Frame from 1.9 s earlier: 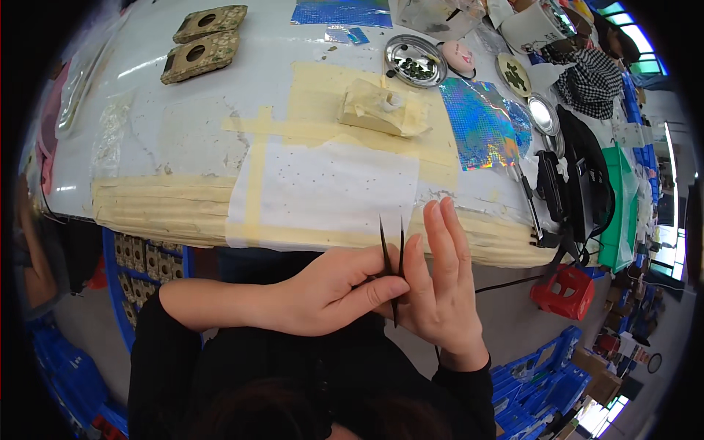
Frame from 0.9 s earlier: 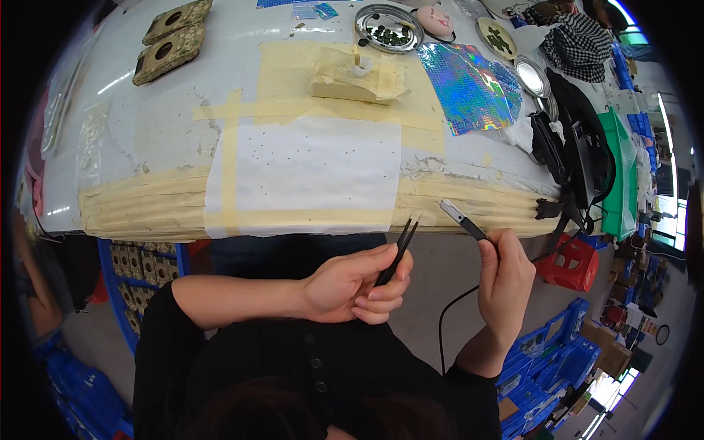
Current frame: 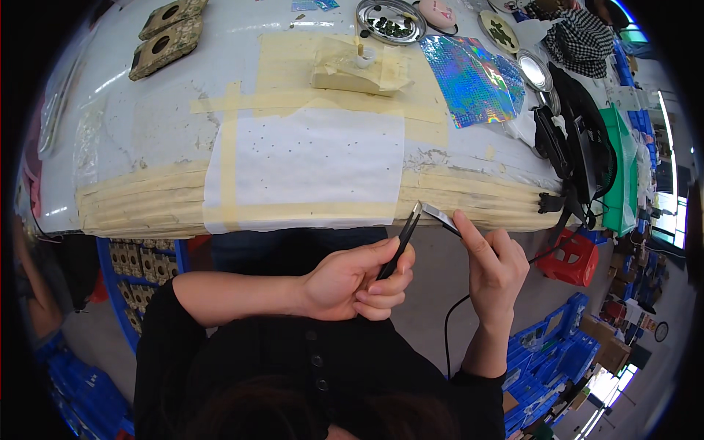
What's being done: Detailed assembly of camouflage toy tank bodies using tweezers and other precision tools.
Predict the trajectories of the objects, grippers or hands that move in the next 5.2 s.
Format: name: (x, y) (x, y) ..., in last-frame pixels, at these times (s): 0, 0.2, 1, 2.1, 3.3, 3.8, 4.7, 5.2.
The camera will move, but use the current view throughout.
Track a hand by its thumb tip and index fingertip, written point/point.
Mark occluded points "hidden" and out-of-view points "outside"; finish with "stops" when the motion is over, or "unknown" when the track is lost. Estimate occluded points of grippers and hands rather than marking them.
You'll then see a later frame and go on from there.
black tweezers: (400, 244) (399, 247) (402, 246) (400, 244) (526, 254) (536, 230) (450, 92) (426, 86)
utility knife: (445, 220) (447, 225) (448, 224) (490, 194) (511, 158) stops
camouflage toy tank body: (165, 48) (165, 48) (165, 48) (165, 48) (162, 46) (176, 70) (258, 25) (265, 50)
left hand: (394, 237)/(398, 272) (390, 239)/(396, 274) (402, 253)/(419, 263) (395, 242)/(408, 268) (150, 72)/(144, 49) (171, 92)/(163, 56) (188, 10)/(242, 4) (197, 18)/(254, 6)
right hand: (470, 246)/(460, 213) (471, 247)/(465, 219) (474, 244)/(467, 219) (501, 217)/(507, 189) (512, 245)/(525, 211) (521, 202)/(533, 184) (402, 49)/(401, 28) (386, 57)/(397, 40)

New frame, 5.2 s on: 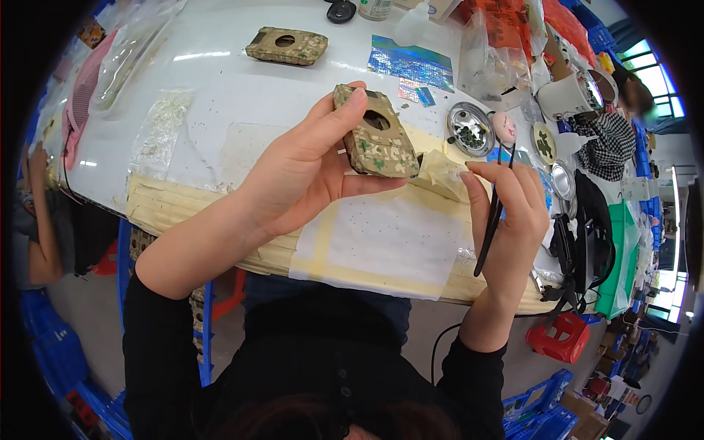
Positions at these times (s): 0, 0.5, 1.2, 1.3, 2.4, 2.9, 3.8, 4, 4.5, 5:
black tweezers: (494, 211) (511, 228) (497, 223) (497, 222) (487, 271) (462, 231) (458, 226) stops
camouflage toy tank body: (376, 132) (398, 164) (398, 163) (397, 163) (380, 131) stops
thin glue applicator needle: (462, 174) (469, 190) (453, 184) (453, 184) (464, 179) stops
left hand: (348, 89)/(386, 93) (381, 116)/(402, 116) (383, 122)/(398, 118) (386, 126)/(395, 120) (352, 91)/(386, 94) (355, 89)/(391, 103) unknown
right hand: (471, 179)/(484, 170) (475, 192)/(484, 184) (463, 185)/(468, 180) (461, 186)/(468, 179) (463, 264)/(503, 221) (434, 225)/(434, 225) (433, 219)/(430, 222) (434, 219)/(430, 222) (437, 219)/(434, 222) (428, 220)/(427, 221)

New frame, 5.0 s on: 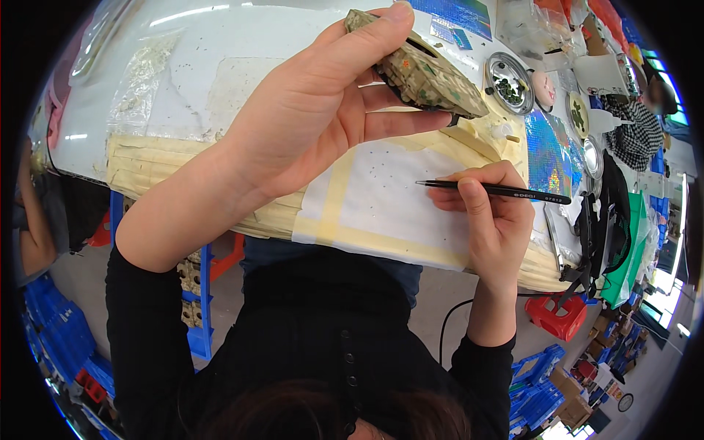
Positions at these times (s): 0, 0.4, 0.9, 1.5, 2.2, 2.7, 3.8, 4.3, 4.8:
black tweezers: (495, 189) (496, 190) (529, 201) (562, 171) (555, 172) (553, 171) (545, 179) stops
camouflage toy tank body: (417, 67) (416, 67) (417, 69) (425, 87) hidden hidden (420, 88) stops
left hand: (385, 5)/(433, 37) (389, 7)/(430, 39) (386, 13)/(424, 27) (413, 45)/(406, 35) unknown
right hand: (462, 179)/(459, 181) (468, 179)/(462, 181) (523, 186)/(508, 187) (543, 146)/(524, 139) (516, 142)/(512, 134) (517, 144)/(513, 135) (502, 148)/(505, 141) (525, 154)/(513, 143) (512, 154)/(512, 140)

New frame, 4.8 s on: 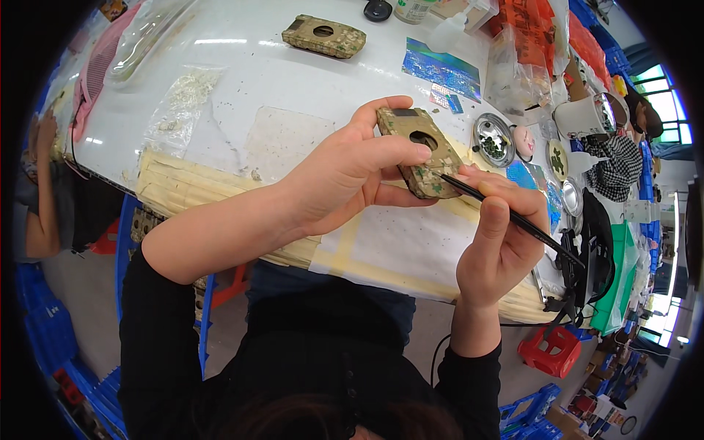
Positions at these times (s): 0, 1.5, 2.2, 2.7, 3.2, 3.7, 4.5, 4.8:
black tweezers: (512, 216) hidden (512, 217) (511, 218) (511, 219) (510, 219) (553, 231) (542, 233)
camouflage toy tank body: (421, 152) (422, 152) (423, 154) (424, 153) (425, 153) (425, 153) (427, 149) (426, 138)
left hand: (427, 150)/(412, 111) (423, 150)/(414, 109) (431, 159)/(412, 114) (426, 153)/(415, 112) (417, 147)/(418, 108) (417, 148)/(418, 107) (416, 142)/(417, 106) (417, 120)/(410, 101)

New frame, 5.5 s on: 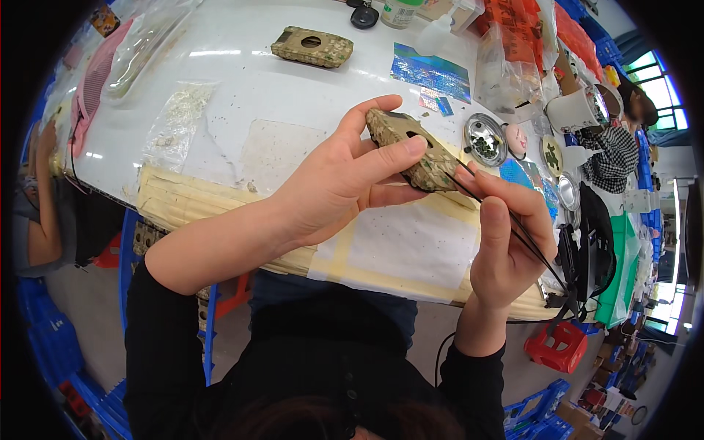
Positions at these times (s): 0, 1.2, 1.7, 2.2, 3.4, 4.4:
black tweezers: (506, 218) (500, 222) (500, 222) (503, 223) (522, 225) (500, 241)
right hand: (476, 198)/(482, 179) (469, 200)/(477, 185) (469, 200)/(476, 183) (473, 200)/(478, 184) (522, 217)/(510, 185) (486, 260)/(479, 207)

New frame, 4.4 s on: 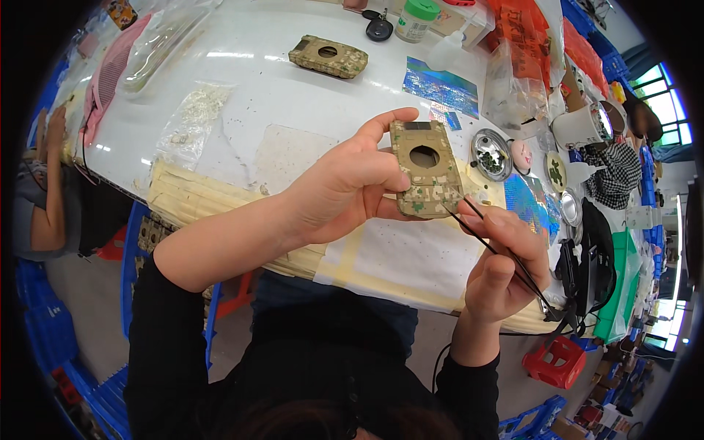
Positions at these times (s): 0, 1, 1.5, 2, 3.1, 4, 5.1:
black tweezers: (502, 251) (478, 261) (477, 259) (477, 258) (520, 244) (529, 236) (529, 232)
camouflage toy tank body: (426, 167) (424, 163) (425, 163) (425, 163) (429, 150) (444, 180) (446, 185)
left hand: (403, 177)/(415, 118) (409, 187)/(411, 99) (411, 188)/(411, 99) (408, 187)/(412, 99) (414, 148)/(407, 105) (426, 164)/(426, 138) (431, 170)/(431, 140)
right hand: (488, 267)/(483, 218) (427, 261)/(448, 221) unknown

